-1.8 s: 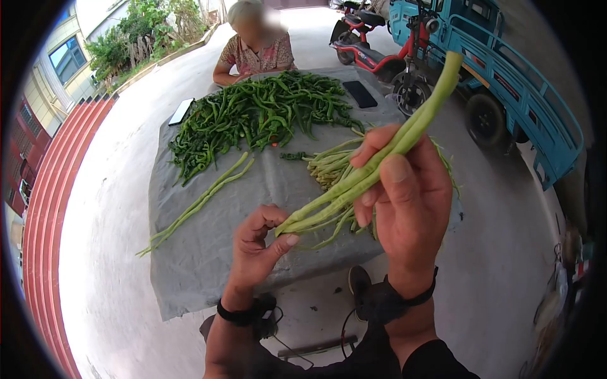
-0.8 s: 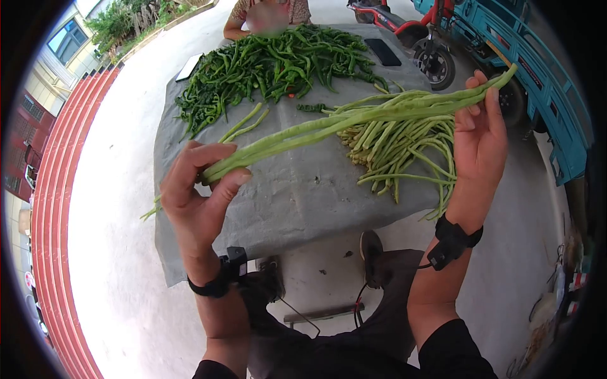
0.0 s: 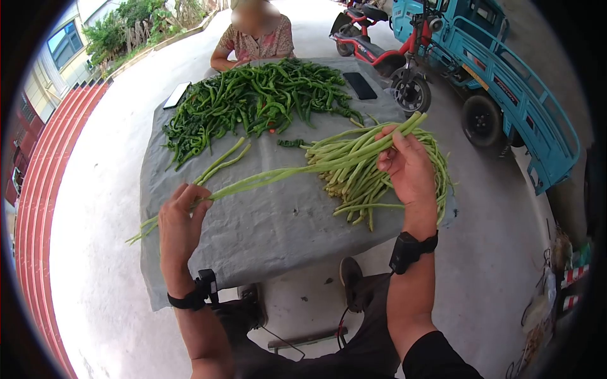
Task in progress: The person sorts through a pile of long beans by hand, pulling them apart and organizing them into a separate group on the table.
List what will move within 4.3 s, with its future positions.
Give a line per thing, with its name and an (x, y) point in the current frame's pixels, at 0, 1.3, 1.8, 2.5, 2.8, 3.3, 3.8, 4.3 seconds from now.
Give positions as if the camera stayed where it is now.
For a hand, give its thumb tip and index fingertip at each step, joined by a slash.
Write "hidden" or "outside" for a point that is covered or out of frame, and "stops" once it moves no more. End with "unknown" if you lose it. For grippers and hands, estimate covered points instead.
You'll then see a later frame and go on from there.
small bunch of long green beans: (308, 169) (298, 202) (296, 192) (303, 193) (305, 191) (286, 173) (235, 172) (195, 191)
left hand: (206, 203)/(203, 198) (285, 194)/(295, 197) (294, 199)/(298, 196) (297, 208)/(294, 201) (284, 211)/(282, 199) (221, 201)/(220, 193) (148, 203)/(144, 193) (130, 229)/(127, 218)
right hand: (399, 133)/(386, 130) (297, 179)/(292, 169) (300, 174)/(297, 170) (379, 132)/(367, 127) (419, 127)/(409, 123) (428, 129)/(420, 125) (369, 126)/(364, 123) (252, 141)/(252, 143)

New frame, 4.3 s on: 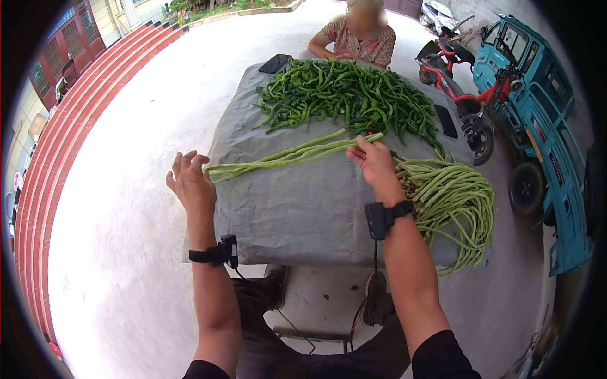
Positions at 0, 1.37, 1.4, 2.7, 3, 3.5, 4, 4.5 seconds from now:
long green bean: hidden hidden hidden (475, 240) (479, 230) (489, 207) (451, 190) (397, 195)
left hand: (202, 173)/(205, 161) (282, 185)/(281, 175) (285, 183)/(283, 173) (346, 177)/(344, 172) (340, 176)/(339, 172) (355, 187)/(355, 181) (406, 215)/(408, 206) (352, 168)/(364, 157)
right hand: (360, 137)/(357, 138) (351, 160)/(350, 159) (352, 163)/(351, 162) (459, 228)/(464, 224) (470, 219)/(472, 215) (491, 205)/(495, 201) (447, 191)/(453, 181) (417, 213)/(420, 201)

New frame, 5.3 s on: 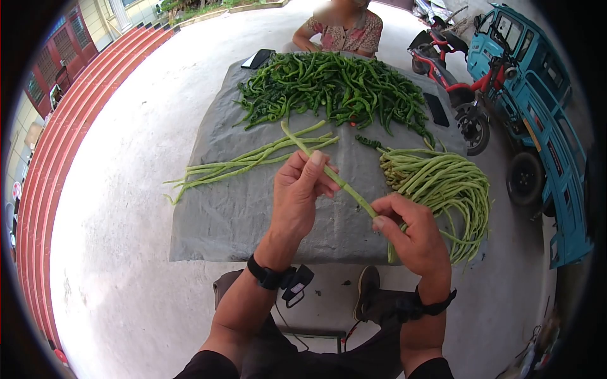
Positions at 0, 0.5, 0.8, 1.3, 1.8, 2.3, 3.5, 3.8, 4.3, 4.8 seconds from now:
long green bean: (360, 202) (357, 200) (356, 202) (345, 201) (327, 199) (316, 201) (326, 199) (330, 200) (333, 201) (340, 202)
long green bean: (448, 234) (448, 234) (448, 234) (448, 234) (448, 234) (448, 234) (446, 233) (446, 232) (456, 213) (416, 214)
left hand: (314, 154)/(325, 160) (309, 152)/(323, 161) (305, 152)/(318, 159) (287, 147)/(301, 152) (266, 140)/(280, 145) (278, 141)/(295, 148) (321, 161)/(325, 162) (330, 168)/(333, 168) (339, 177)/(339, 174) (350, 188)/(350, 183)
right hand: (379, 221)/(377, 213) (375, 224)/(376, 213) (373, 232)/(374, 217) (370, 242)/(371, 217) (363, 253)/(361, 227) (344, 267)/(341, 248) (422, 226)/(425, 218) (423, 224)/(425, 218) (446, 202)/(450, 196) (412, 213)/(421, 205)

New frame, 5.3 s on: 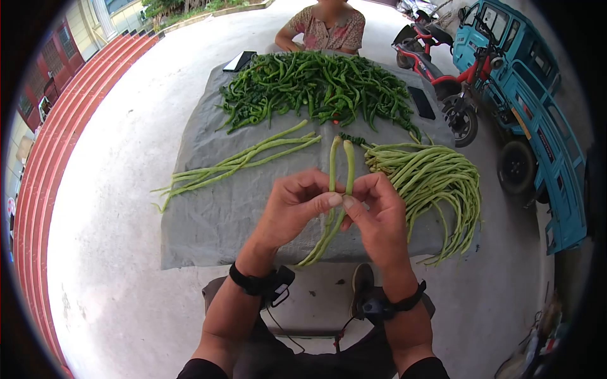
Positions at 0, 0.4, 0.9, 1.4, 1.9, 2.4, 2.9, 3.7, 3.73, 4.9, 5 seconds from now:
long green bean: (332, 204) (339, 206) (340, 207) (338, 213) (337, 213) (353, 219) (357, 221) (340, 207) stops
long green bean: (346, 204) (349, 207) (348, 208) (343, 215) (363, 217) (392, 224) (394, 227) (380, 213) stops
pale long green bean: hidden hidden hidden hidden hidden hidden (462, 231) (452, 226) (452, 226) (472, 207) (472, 202)
left hand: (339, 200)/(341, 191) (344, 198)/(344, 184) (342, 191)/(345, 187) (341, 190)/(345, 189) (339, 188)/(339, 190) (357, 205)/(357, 202) (361, 213)/(366, 211) (341, 188)/(349, 188) stops
right hand: (344, 199)/(350, 192) (350, 196)/(356, 190) (346, 197)/(352, 190) (343, 200)/(349, 194) (337, 202)/(346, 199) (360, 192)/(361, 192) (367, 199)/(367, 194) (422, 219)/(417, 210) (422, 219)/(416, 210) (464, 183)/(471, 173) (463, 182)/(469, 172)

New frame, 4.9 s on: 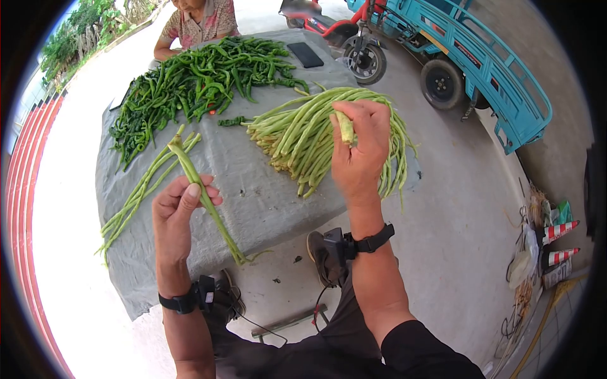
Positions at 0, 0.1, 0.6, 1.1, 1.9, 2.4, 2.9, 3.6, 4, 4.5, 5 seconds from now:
long green bean: (208, 204) (208, 202) (223, 203) (233, 204) (237, 206) (247, 207) (269, 182) (235, 174) (144, 181) (146, 198) (146, 201)
long green bean: (211, 204) (211, 202) (228, 201) (237, 203) (242, 205) (252, 207) (276, 184) (240, 176) (147, 184) (149, 200) (149, 203)
pale long green bean: (353, 142) (345, 137) (224, 217) (226, 212) (231, 216) (239, 217) (271, 193) (233, 185) (134, 196) (146, 207) (146, 209)
left hand: (196, 185)/(208, 180) (196, 185)/(209, 181) (203, 189)/(218, 184) (214, 194)/(226, 190) (220, 190)/(237, 190) (230, 195)/(248, 195) (263, 226)/(264, 209) (202, 206)/(203, 191) (101, 222)/(91, 204) (119, 222)/(112, 205) (117, 214)/(108, 202)
right hand: (340, 117)/(341, 102) (333, 117)/(333, 102) (225, 191)/(229, 180) (211, 191)/(224, 187) (217, 186)/(226, 180) (227, 176)/(226, 176) (300, 111)/(295, 108) (344, 100)/(334, 97) (256, 113)/(247, 112) (179, 144)/(184, 146) (186, 151)/(189, 153)

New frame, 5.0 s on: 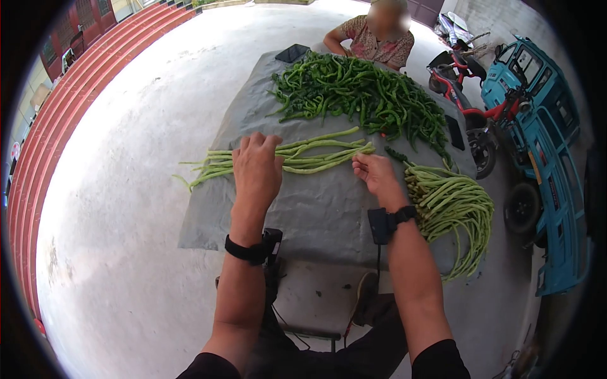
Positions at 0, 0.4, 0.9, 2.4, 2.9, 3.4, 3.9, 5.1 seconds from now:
long green bean: (287, 162) (307, 162) (307, 162) (307, 162) (307, 162) (307, 162) (307, 162) hidden
long green bean: (287, 166) (306, 166) (306, 166) (306, 166) (306, 166) (306, 166) (306, 166) hidden
pale long green bean: (289, 171) (308, 171) (308, 171) (308, 171) (308, 171) (308, 171) (308, 171) hidden
long green bean: hidden hidden hidden (472, 236) (448, 217) (417, 216) (398, 212) (380, 219)
left hand: (279, 159)/(280, 142) (297, 153)/(296, 143) (350, 164)/(350, 161) (411, 220)/(412, 218) (417, 206)/(417, 199) (396, 180)/(404, 181) (371, 162)/(379, 163) (362, 156)/(372, 162)
right hand: (358, 152)/(356, 155) (381, 169)/(381, 168) (407, 198)/(404, 198) (467, 218)/(465, 216) (448, 216)/(443, 214) (422, 228)/(416, 223) (409, 233)/(401, 233) (466, 223)/(467, 223)

